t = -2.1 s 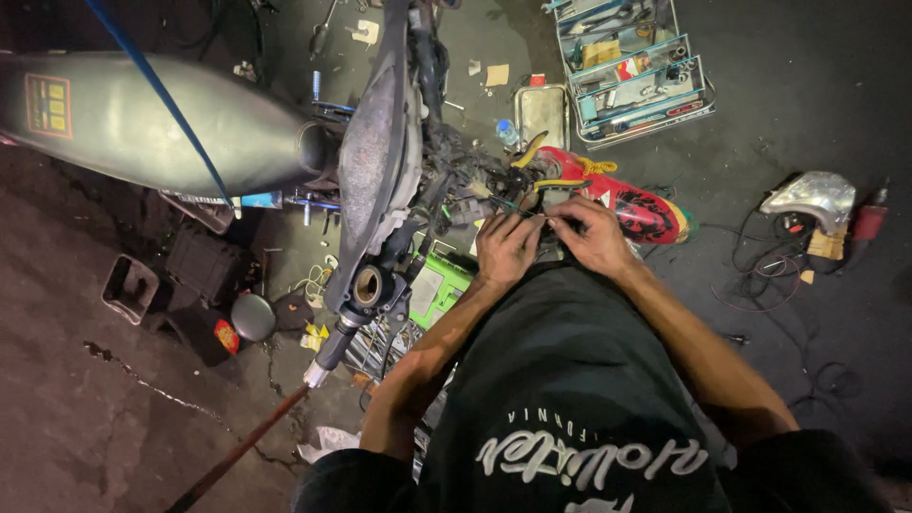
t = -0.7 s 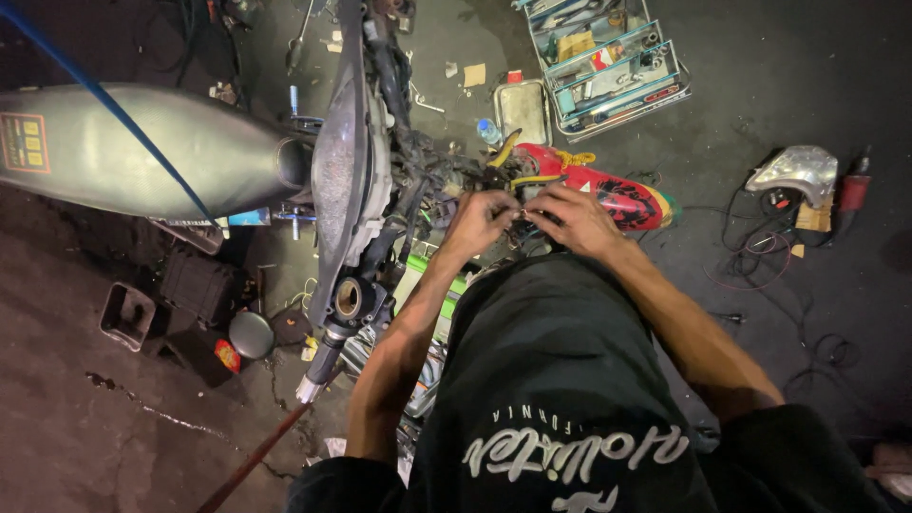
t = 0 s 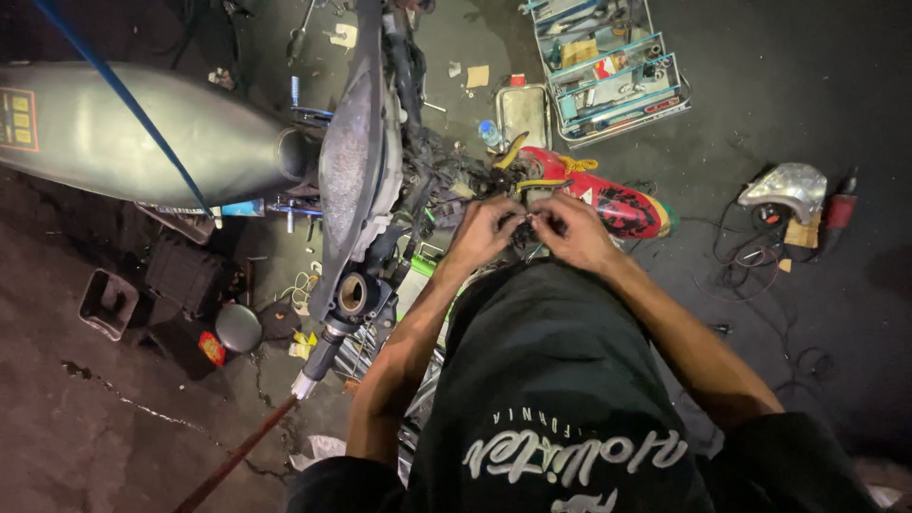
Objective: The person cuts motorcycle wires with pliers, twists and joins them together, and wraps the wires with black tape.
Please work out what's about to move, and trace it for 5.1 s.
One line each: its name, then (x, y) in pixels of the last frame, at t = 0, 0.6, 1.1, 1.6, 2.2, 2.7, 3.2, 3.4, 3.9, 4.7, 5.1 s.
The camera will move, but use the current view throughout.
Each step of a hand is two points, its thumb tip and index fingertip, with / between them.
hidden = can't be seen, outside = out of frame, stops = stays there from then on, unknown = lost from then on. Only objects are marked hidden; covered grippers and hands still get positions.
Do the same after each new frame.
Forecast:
right hand: (531, 224)/(527, 208) (536, 230)/(531, 215) (535, 212)/(536, 215) (537, 223)/(533, 218) (533, 222)/(528, 216) (540, 209)/(537, 220) (536, 224)/(537, 213) (537, 222)/(539, 210) (538, 219)/(538, 208) (539, 224)/(536, 226) (538, 227)/(533, 228)

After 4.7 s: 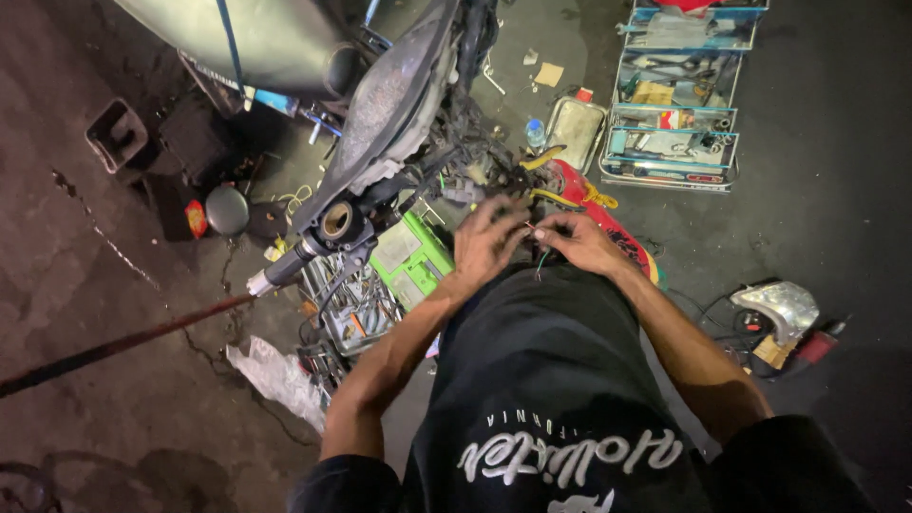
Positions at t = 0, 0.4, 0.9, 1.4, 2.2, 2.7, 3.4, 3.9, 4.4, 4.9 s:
roll of black electrical tape: hidden hidden hidden (514, 203) (486, 199) (546, 233) (537, 246) (525, 236) (531, 240) (488, 244)
green motorcycle wires: (532, 229) (534, 236) (526, 227) (530, 215) (520, 219) (517, 226) (516, 231) (511, 228) (512, 229) (505, 228)
left hand: (527, 230)/(527, 216) (533, 223)/(529, 219) (530, 229)/(521, 229) (545, 219)/(541, 218) (534, 237)/(526, 228) (525, 244)/(506, 232) (528, 241)/(528, 239) (518, 248)/(510, 248) (519, 243)/(514, 238) (519, 245)/(512, 246)
right hand: (535, 233)/(532, 234) (534, 236)/(530, 235) (540, 242)/(539, 234) (503, 215)/(496, 202) (512, 203)/(498, 186) (558, 236)/(555, 223) (544, 244)/(538, 237) (531, 231)/(526, 225) (528, 232)/(525, 225) (507, 220)/(497, 223)

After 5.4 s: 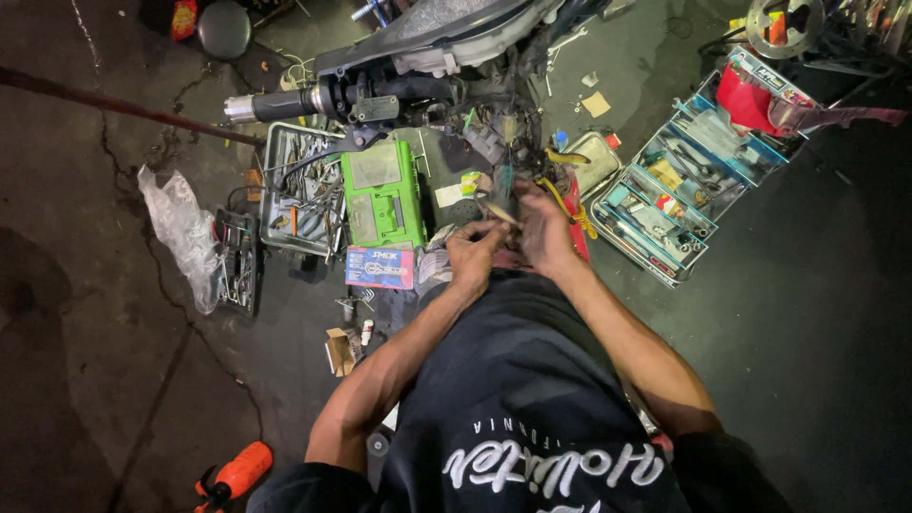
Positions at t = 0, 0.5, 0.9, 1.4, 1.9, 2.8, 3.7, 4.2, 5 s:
roll of black electrical tape: (499, 212) (522, 221) (523, 215) (520, 211) (514, 234) (504, 212) (515, 215) hidden hidden
right hand: (524, 192)/(518, 181) (517, 219)/(516, 207) (526, 178)/(499, 180) (514, 211)/(515, 201) (530, 177)/(506, 172) (522, 207)/(517, 196) (504, 228)/(514, 189) (517, 225)/(520, 218) (554, 203)/(553, 201)

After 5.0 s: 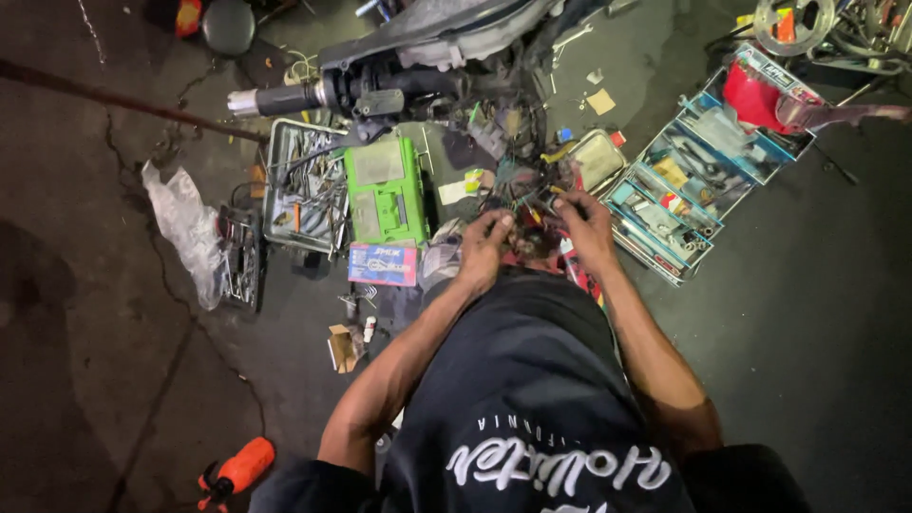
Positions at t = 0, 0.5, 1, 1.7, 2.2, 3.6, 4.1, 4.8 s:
left hand: (505, 215)/(511, 217) (506, 218)/(508, 207) (525, 216)/(515, 204) (523, 225)/(504, 206) (525, 225)/(525, 208) (523, 211)/(516, 213) (534, 228)/(523, 221) (524, 220)/(530, 213)
right hand: (557, 200)/(556, 198) (539, 212)/(540, 200) (530, 226)/(530, 210) (539, 215)/(540, 209) (528, 213)/(532, 206) (500, 253)/(500, 253) (518, 210)/(515, 199) (538, 195)/(531, 191)

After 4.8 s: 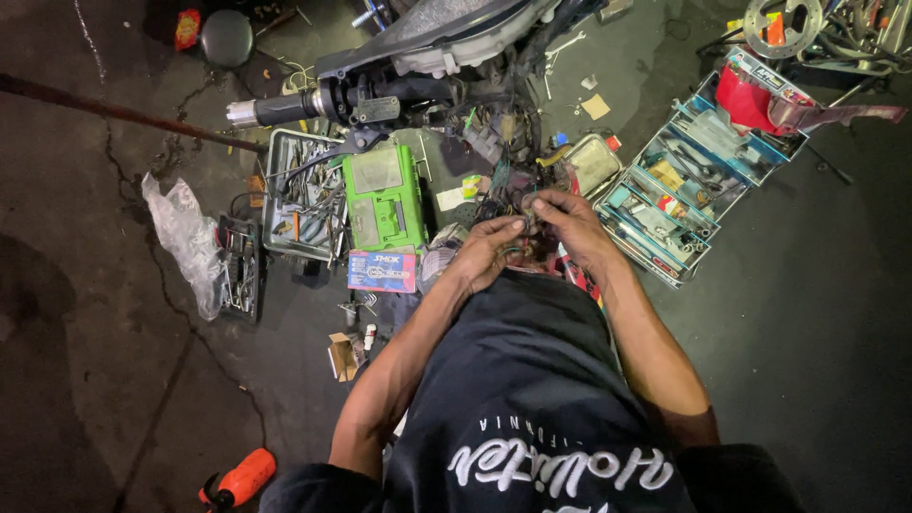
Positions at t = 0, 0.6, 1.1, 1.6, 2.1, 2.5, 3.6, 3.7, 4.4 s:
roll of black electrical tape: (532, 207) (530, 205) (529, 203) hidden hidden hidden (522, 243) (523, 241) (523, 206)
green motorcycle wires: (520, 218) (527, 222) (527, 219) hidden hidden hidden (501, 223) (503, 221) (509, 196)
left hand: (523, 224)/(528, 218) (538, 231)/(533, 220) (538, 231)/(534, 223) (504, 261)/(499, 250) (481, 275)/(487, 272) (484, 268)/(480, 272) (487, 219)/(486, 215) (486, 220)/(487, 213) (505, 194)/(507, 196)
right hand: (535, 199)/(529, 196) (534, 199)/(528, 198) (528, 195)/(528, 200) (495, 249)/(490, 222) (502, 262)/(499, 253) (503, 261)/(500, 249) (516, 234)/(517, 249) (517, 233)/(518, 248) (518, 201)/(514, 201)

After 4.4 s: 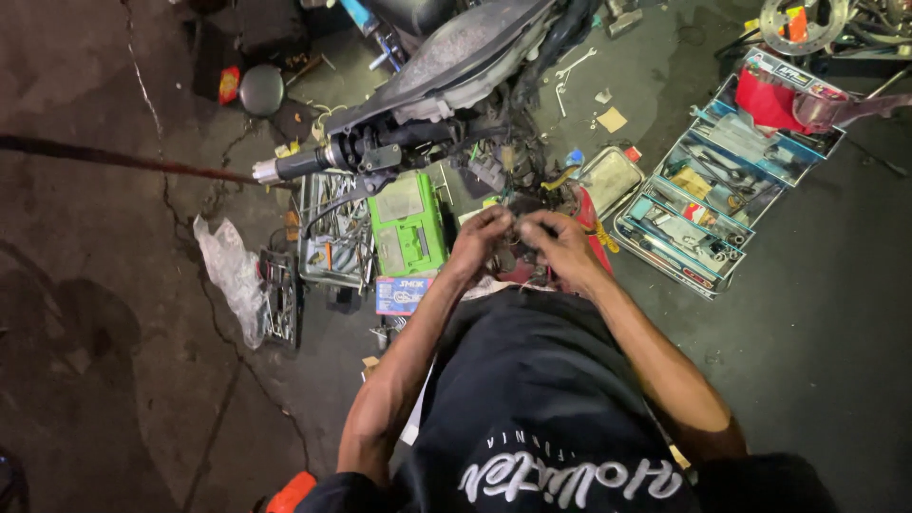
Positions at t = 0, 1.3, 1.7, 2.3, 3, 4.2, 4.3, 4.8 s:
roll of black electrical tape: (529, 228) (532, 187) (542, 185) (542, 211) (551, 185) (550, 170) (546, 169) (541, 170)
green motorcycle wires: (514, 219) (514, 183) (513, 184) (517, 203) (523, 186) stops
left hand: (511, 218)/(513, 220) (509, 184)/(512, 174) (506, 183)/(505, 175) (516, 189)/(516, 175) (518, 166)/(518, 171) (527, 182)/(536, 156) (524, 175)/(534, 155) (531, 171)/(540, 161)
right hand: (524, 224)/(520, 224) (529, 175)/(527, 171) (545, 164)/(534, 158) (525, 216)/(530, 200) (528, 185)/(536, 166) (538, 175)/(563, 143) (533, 174)/(562, 143) (530, 183)/(556, 148)

